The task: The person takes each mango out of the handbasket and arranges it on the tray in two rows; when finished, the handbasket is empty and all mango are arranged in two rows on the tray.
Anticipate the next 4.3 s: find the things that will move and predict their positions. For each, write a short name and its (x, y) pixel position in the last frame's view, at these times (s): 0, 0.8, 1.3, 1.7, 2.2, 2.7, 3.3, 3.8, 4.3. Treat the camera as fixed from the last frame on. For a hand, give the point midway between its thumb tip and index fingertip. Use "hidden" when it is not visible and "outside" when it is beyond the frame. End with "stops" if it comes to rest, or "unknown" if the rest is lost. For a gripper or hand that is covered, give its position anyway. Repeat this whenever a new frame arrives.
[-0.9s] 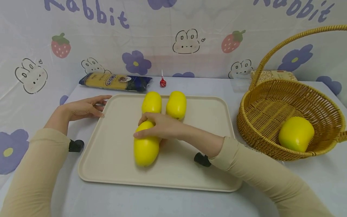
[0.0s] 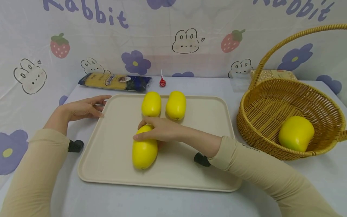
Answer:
right hand: (144, 132) (144, 130) (149, 126) (160, 116) (182, 95) (207, 81) (257, 70) (270, 79) (267, 95)

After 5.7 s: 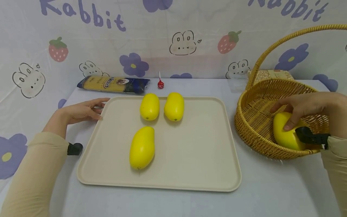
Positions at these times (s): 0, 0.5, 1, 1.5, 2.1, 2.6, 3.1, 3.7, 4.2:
yellow mango: (290, 131) (284, 130) (275, 122) (259, 97) (226, 99) (206, 105) (190, 117) (180, 140) (178, 148)
right hand: (269, 119) (267, 119) (263, 112) (250, 93) (217, 98) (202, 102) (188, 115) (179, 133) (175, 138)

